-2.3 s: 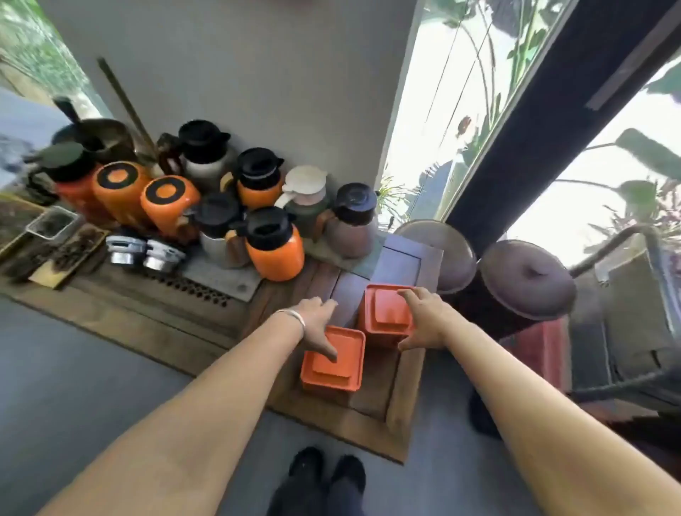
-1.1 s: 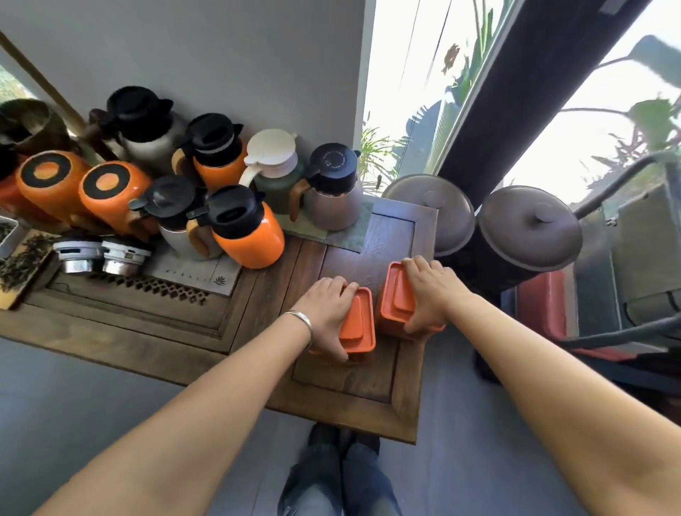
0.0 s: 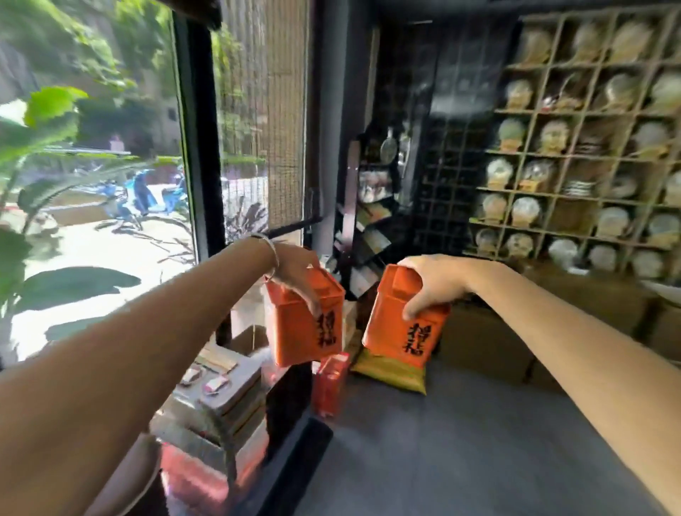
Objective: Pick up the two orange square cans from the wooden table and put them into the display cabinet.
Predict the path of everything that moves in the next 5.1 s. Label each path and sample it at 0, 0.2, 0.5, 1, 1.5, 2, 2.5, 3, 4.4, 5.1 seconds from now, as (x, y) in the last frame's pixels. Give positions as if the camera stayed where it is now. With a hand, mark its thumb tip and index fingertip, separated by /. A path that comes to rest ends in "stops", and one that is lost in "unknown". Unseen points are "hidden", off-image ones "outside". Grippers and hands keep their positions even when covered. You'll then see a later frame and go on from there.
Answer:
orange square can: (306, 319) (404, 287) (536, 265) (614, 250) (601, 207) (612, 206) (612, 202) (614, 197) (609, 192) (606, 193)
orange square can: (405, 317) (499, 293) (639, 283) outside (671, 214) (663, 209) (653, 203) (656, 200) (629, 186) (623, 191)
left hand: (309, 282)/(292, 278) (425, 283)/(411, 256) (569, 267)/(538, 230) (637, 243)/(620, 228) (616, 201)/(611, 194) (624, 200)/(621, 193) (621, 195)/(613, 190) (619, 193)/(618, 187) (614, 189)/(606, 183) (609, 189)/(605, 183)
right hand: (400, 318)/(392, 276) (497, 289)/(485, 246) (638, 274)/(622, 239) outside (671, 208)/(672, 195) (662, 202)/(662, 190) (653, 198)/(652, 187) (656, 195)/(657, 187) (628, 185)/(621, 178) (620, 189)/(611, 183)

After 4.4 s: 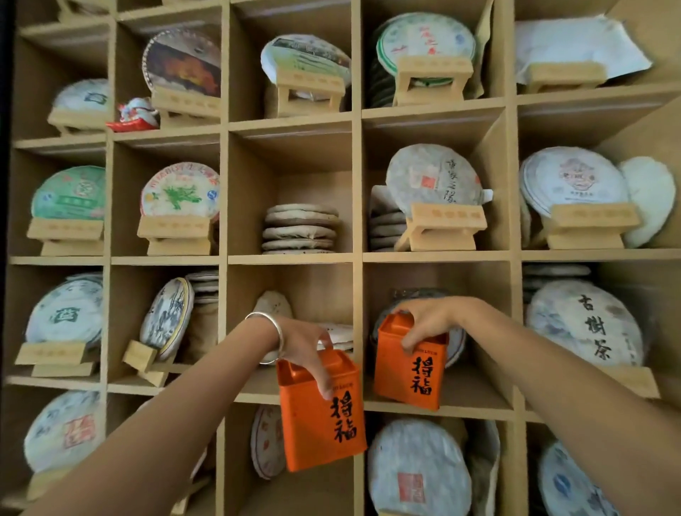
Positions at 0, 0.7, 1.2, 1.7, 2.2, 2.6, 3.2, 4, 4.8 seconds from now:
orange square can: (321, 410) (331, 401) (349, 396) (413, 385) (485, 379) (480, 378) (481, 382) (476, 375) (474, 372)
left hand: (331, 397)/(335, 349) (335, 383)/(344, 347) (355, 376)/(362, 342) (425, 367)/(429, 335) (455, 422)/(435, 358) (476, 414)/(456, 368) (479, 416)/(446, 367) (457, 402)/(442, 399) (454, 400)/(443, 403)
right hand: (404, 354)/(392, 320) (404, 358)/(385, 330) (395, 327)/(382, 299) (423, 395)/(413, 318) (486, 389)/(507, 321) (481, 385)/(488, 346) (484, 386)/(506, 357) (491, 409)/(505, 397) (491, 401)/(511, 415)

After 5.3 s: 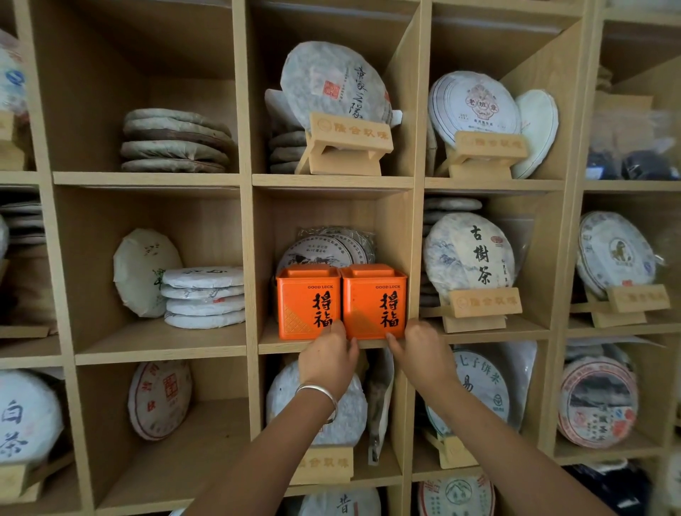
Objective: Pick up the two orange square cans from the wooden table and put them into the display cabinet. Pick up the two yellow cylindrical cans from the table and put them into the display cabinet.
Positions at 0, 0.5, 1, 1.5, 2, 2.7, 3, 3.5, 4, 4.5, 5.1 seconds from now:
left hand: (355, 332)/(344, 336) (353, 332)/(342, 335) (317, 288)/(312, 266) (317, 291)/(312, 274) (317, 292)/(313, 275) (318, 293)/(314, 272) (322, 283)/(323, 267) (451, 356)/(453, 336) unknown
right hand: (390, 328)/(404, 332) (389, 328)/(402, 333) (366, 291)/(370, 269) (359, 288)/(359, 273) (358, 288)/(360, 275) (358, 291)/(359, 274) (360, 286)/(362, 264) (508, 358)/(513, 328) unknown

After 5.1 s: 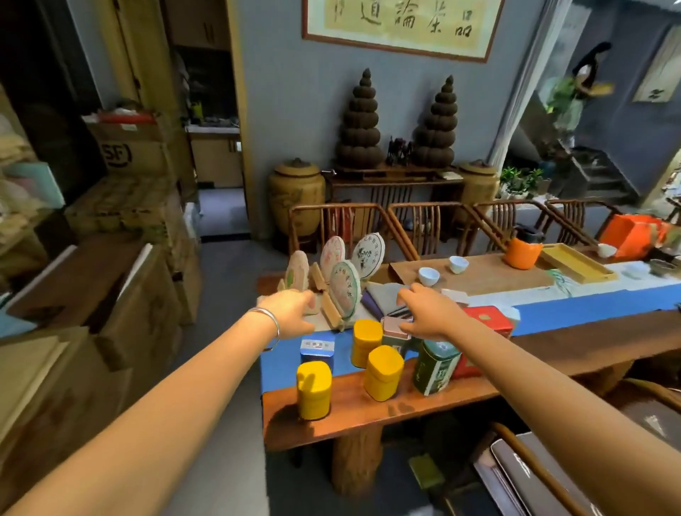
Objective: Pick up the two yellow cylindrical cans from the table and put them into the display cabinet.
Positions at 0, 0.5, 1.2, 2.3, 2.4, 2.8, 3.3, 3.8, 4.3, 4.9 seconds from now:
yellow cylindrical can: (314, 389) (316, 387) (319, 393) outside outside hidden hidden hidden hidden hidden
yellow cylindrical can: (383, 372) (384, 379) (378, 387) (32, 421) outside hidden hidden hidden hidden hidden
left hand: (314, 325)/(313, 305) (327, 389)/(325, 358) (330, 398)/(322, 363) outside outside unknown
right hand: (399, 321)/(403, 304) (389, 374)/(377, 343) (385, 383)/(368, 353) (34, 431)/outside outside unknown

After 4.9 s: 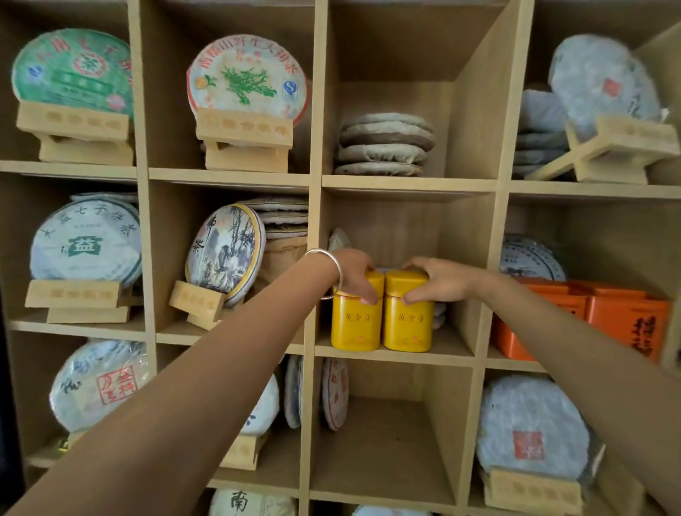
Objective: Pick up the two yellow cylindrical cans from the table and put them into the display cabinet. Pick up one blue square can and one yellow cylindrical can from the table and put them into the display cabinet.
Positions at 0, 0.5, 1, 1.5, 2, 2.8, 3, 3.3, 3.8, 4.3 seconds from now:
yellow cylindrical can: (358, 311) (355, 311) (344, 310) stops
yellow cylindrical can: (409, 311) (408, 311) (393, 310) stops
left hand: (372, 300)/(369, 274) (362, 314)/(374, 267) (353, 310)/(363, 267) (353, 310)/(363, 266) (355, 308)/(363, 264) (366, 295)/(371, 255) (391, 293)/(393, 252) (483, 331)/(488, 294) unknown
right hand: (399, 300)/(399, 268) (414, 321)/(417, 272) (398, 316)/(402, 271) (398, 319)/(402, 272) (397, 318)/(403, 271) (392, 310)/(400, 256) (404, 308)/(412, 255) (503, 339)/(514, 284) unknown

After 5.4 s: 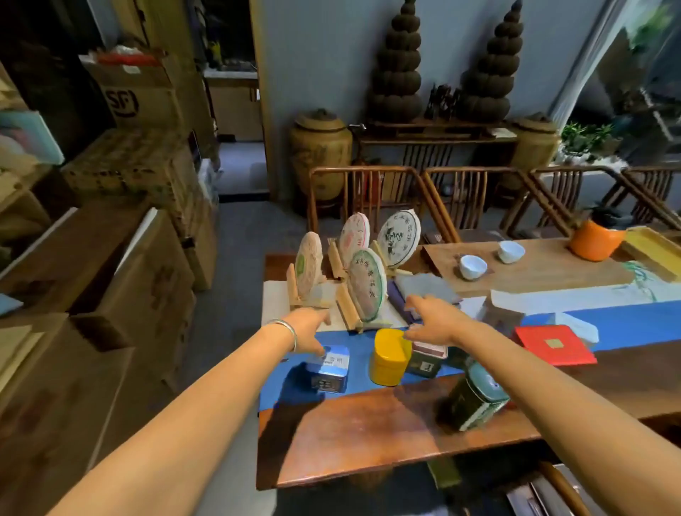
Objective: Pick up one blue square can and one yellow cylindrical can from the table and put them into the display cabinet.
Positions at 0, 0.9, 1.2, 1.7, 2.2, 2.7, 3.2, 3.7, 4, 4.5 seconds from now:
yellow cylindrical can: (389, 356) (381, 358) (345, 348) (215, 305) outside hidden hidden hidden hidden hidden
blue square can: (330, 369) (331, 370) (292, 360) (119, 353) hidden hidden hidden hidden hidden hidden
left hand: (324, 351)/(328, 321) (330, 381)/(327, 350) (291, 368)/(289, 335) (121, 365)/(99, 324) unknown
right hand: (403, 335)/(407, 307) (379, 370)/(378, 327) (346, 357)/(337, 311) (217, 321)/(195, 276) outside unknown

